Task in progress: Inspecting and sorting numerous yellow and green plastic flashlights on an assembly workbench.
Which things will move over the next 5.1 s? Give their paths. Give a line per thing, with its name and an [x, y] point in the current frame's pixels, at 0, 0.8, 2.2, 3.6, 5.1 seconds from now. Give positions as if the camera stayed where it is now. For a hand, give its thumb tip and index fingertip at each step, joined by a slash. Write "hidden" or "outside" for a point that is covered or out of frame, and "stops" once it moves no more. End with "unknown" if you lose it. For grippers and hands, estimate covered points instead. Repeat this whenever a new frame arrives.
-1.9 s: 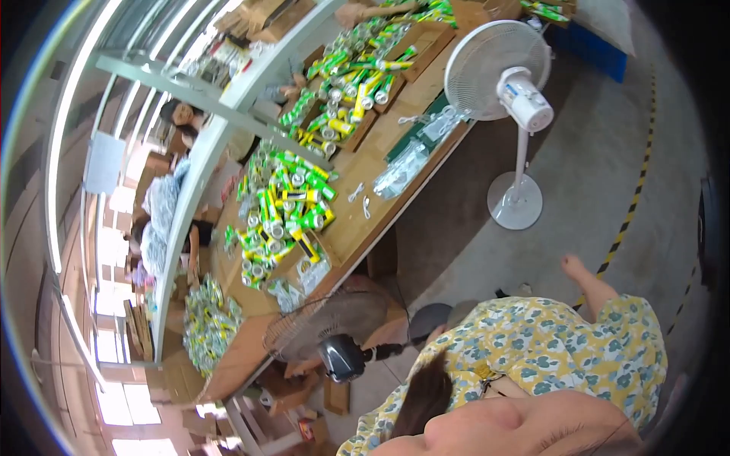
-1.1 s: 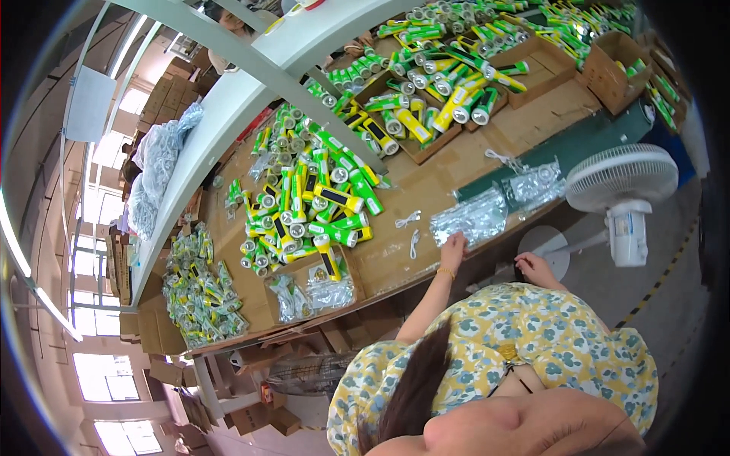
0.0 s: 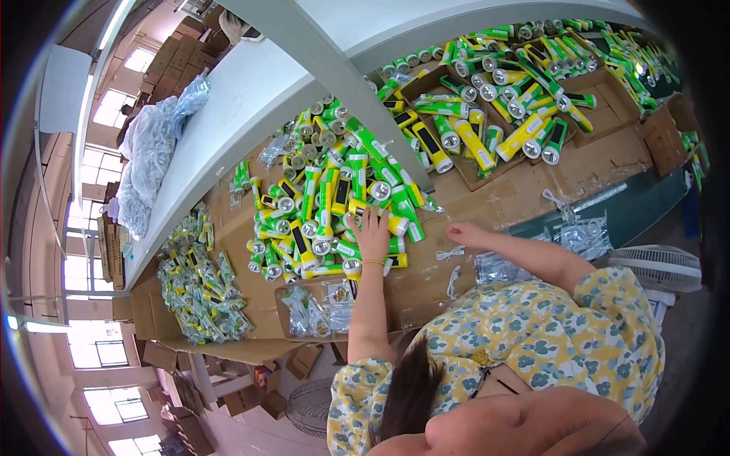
green and yellow flashlight: [384, 221] [419, 283] [431, 268] [449, 268] [451, 272]
green and yellow flashlight: [407, 217] [406, 214] [495, 234] [500, 253] [503, 263]
left hand: [384, 228]/[385, 214] [403, 273]/[414, 268] [418, 254]/[431, 250] [437, 253]/[449, 245] [438, 260]/[454, 250]
right hand: [447, 237]/[447, 234] [403, 231]/[402, 217] [491, 226]/[483, 230] [493, 231]/[482, 232] [501, 239]/[483, 248]

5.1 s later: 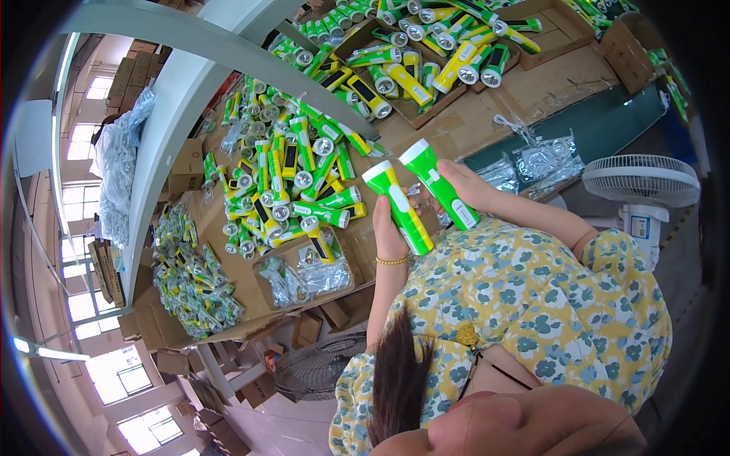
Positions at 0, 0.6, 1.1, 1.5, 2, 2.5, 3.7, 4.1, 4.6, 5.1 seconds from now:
green and yellow flashlight: [399, 209] [395, 213] [397, 215] [401, 206] [406, 203] stops
green and yellow flashlight: [439, 185] [428, 178] [429, 191] [424, 187] [428, 184] [433, 181] [440, 174] stops
left hand: [379, 197]/[397, 185] [390, 224]/[396, 192] [405, 232]/[385, 185] [382, 204]/[397, 182] [386, 194]/[398, 173] [384, 191]/[403, 172] [391, 191]/[405, 176] [401, 194]/[407, 178] [407, 200]/[394, 172] [405, 201]/[397, 177]
right hand: [440, 163]/[425, 178] [434, 199]/[423, 165] [437, 209]/[424, 167] [420, 192]/[412, 167] [419, 169]/[415, 168] [425, 154]/[415, 168] [446, 147]/[422, 165] stops

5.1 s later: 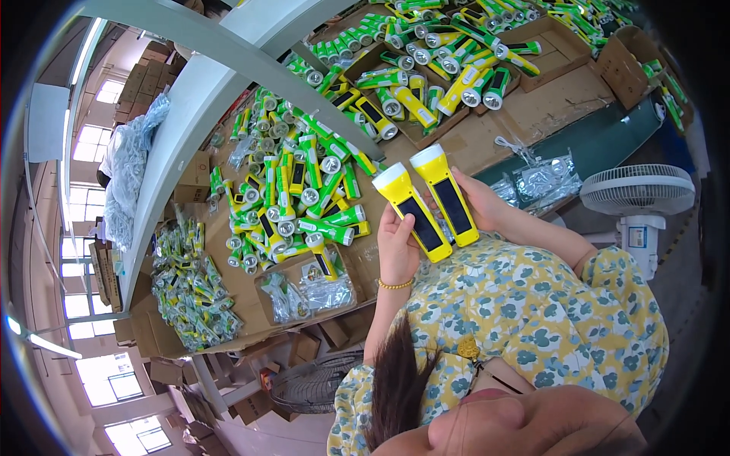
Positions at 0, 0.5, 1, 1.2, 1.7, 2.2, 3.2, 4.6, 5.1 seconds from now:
green and yellow flashlight: [413, 213] [409, 211] [400, 213] [398, 208] [400, 202] [403, 204] [343, 216] [429, 233] [325, 224]
green and yellow flashlight: [445, 195] [446, 192] [484, 120] [456, 170] [444, 176] [440, 183] [499, 111] hidden [338, 208]
left hand: [411, 216]/[404, 194] [394, 206]/[412, 191] [389, 208]/[407, 195] [393, 209]/[395, 191] [396, 203]/[395, 181] [409, 209]/[396, 182] [362, 210]/[341, 193] [433, 247]/[426, 202] [332, 234]/[303, 209]
right hand: [453, 168]/[428, 179] [452, 164]/[428, 178] [498, 101]/[478, 104] [464, 145]/[444, 153] [451, 149]/[428, 159] [450, 154]/[425, 165] [514, 97]/[483, 96] [455, 245]/[428, 223] [401, 220]/[382, 181]

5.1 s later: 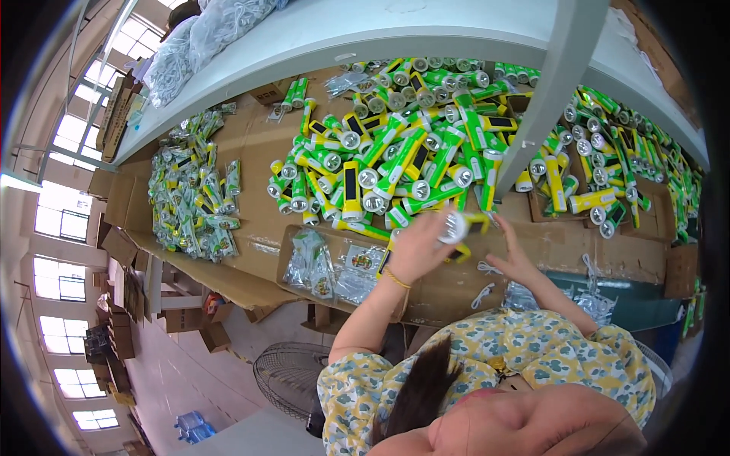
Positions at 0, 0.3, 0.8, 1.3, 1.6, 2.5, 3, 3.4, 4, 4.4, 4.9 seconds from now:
green and yellow flashlight: [455, 233] [313, 175] [249, 186] [262, 195] [252, 193] stops
green and yellow flashlight: [469, 225] [347, 190] [304, 188] [276, 188] [262, 188] stops
green and yellow flashlight: hidden hidden hidden hidden hidden [399, 158] [438, 243] [488, 268] [468, 269] stops
green and yellow flashlight: [488, 180] [488, 180] [488, 180] [488, 180] [488, 180] [488, 180] [498, 235] [528, 283] [521, 278] [520, 276] [518, 273]
left hand: [453, 243]/[448, 207] [311, 193]/[279, 188] [235, 208]/[242, 219] [249, 208]/[253, 213] [243, 200]/[253, 195] [406, 163]/[386, 147] [437, 236]/[433, 222] [480, 282]/[492, 274] [464, 297]/[474, 283] [463, 296]/[473, 281] [458, 291]/[475, 279]
right hand: [490, 258]/[496, 220] [514, 246]/[522, 228] [518, 258]/[521, 238] [527, 266]/[529, 244] [523, 265]/[526, 244] [469, 199]/[482, 204] [483, 260]/[481, 250] [506, 295]/[505, 285] [498, 289]/[501, 284] stops

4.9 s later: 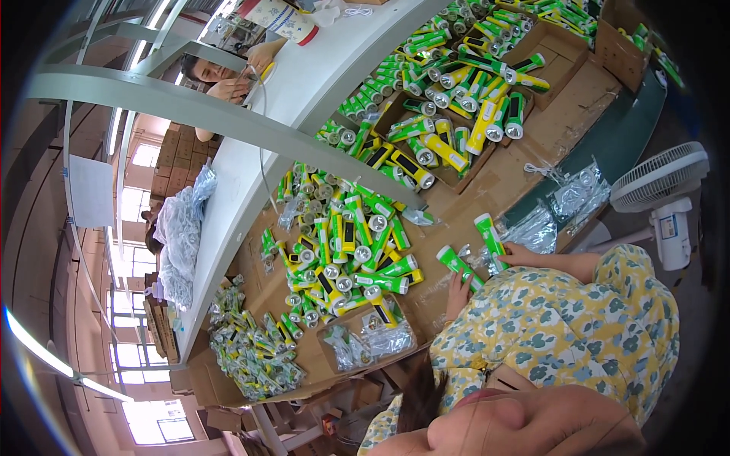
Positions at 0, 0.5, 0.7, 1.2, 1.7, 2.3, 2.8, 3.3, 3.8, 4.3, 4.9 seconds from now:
green and yellow flashlight: [460, 268] [461, 268] [461, 268] [459, 270] [438, 268] [432, 266] [431, 264] [428, 264] [427, 265] [425, 258] [425, 259]
green and yellow flashlight: [492, 242] [492, 242] [492, 241] [489, 243] [489, 234] [457, 244] [454, 241] [451, 240] [450, 240] [445, 236] [444, 236]
left hand: [468, 292]/[472, 273] [468, 291]/[472, 273] [468, 292]/[472, 273] [464, 267]/[452, 265] [442, 268]/[439, 262] [412, 259]/[431, 247] [419, 261]/[431, 250] [428, 269]/[430, 255] [429, 273]/[426, 253] [411, 256]/[423, 242] [409, 255]/[432, 246]
right hand: [497, 259]/[501, 251] [497, 259]/[502, 250] [497, 259]/[501, 251] [491, 258]/[497, 246] [495, 247]/[491, 228] [453, 224]/[446, 234] [453, 230]/[444, 229] [454, 240]/[443, 226] [457, 250]/[445, 226] [444, 226]/[433, 220] [443, 226]/[437, 226]

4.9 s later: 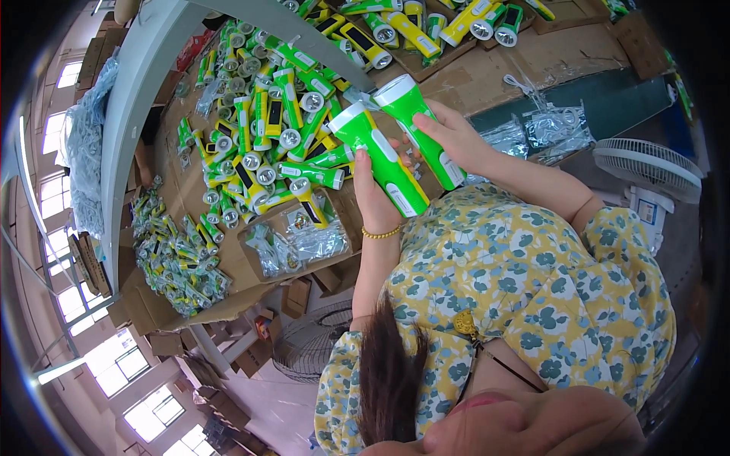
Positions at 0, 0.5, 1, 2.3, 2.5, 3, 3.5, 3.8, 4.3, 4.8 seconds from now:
green and yellow flashlight: [380, 161] [382, 166] [384, 162] [385, 158] [378, 150] [380, 156] [384, 158] [391, 157] [397, 152] [392, 149]
green and yellow flashlight: [419, 132] [425, 133] [425, 133] [419, 142] [423, 143] [439, 137] [435, 136] stops
left hand: [356, 152]/[392, 143] [372, 154]/[384, 143] [352, 154]/[383, 136] [369, 150]/[383, 131] [355, 148]/[375, 130] [358, 158]/[381, 130] [366, 160]/[382, 129] [381, 163]/[387, 131] [402, 166]/[385, 129] [393, 158]/[387, 127]
right hand: [416, 117]/[403, 117] [417, 129]/[406, 114] [416, 131]/[405, 115] [410, 114]/[395, 126] [418, 119]/[401, 128] [441, 99]/[416, 125] [443, 102]/[418, 125] [442, 105]/[416, 118] [446, 106]/[417, 115] [442, 104]/[410, 114]

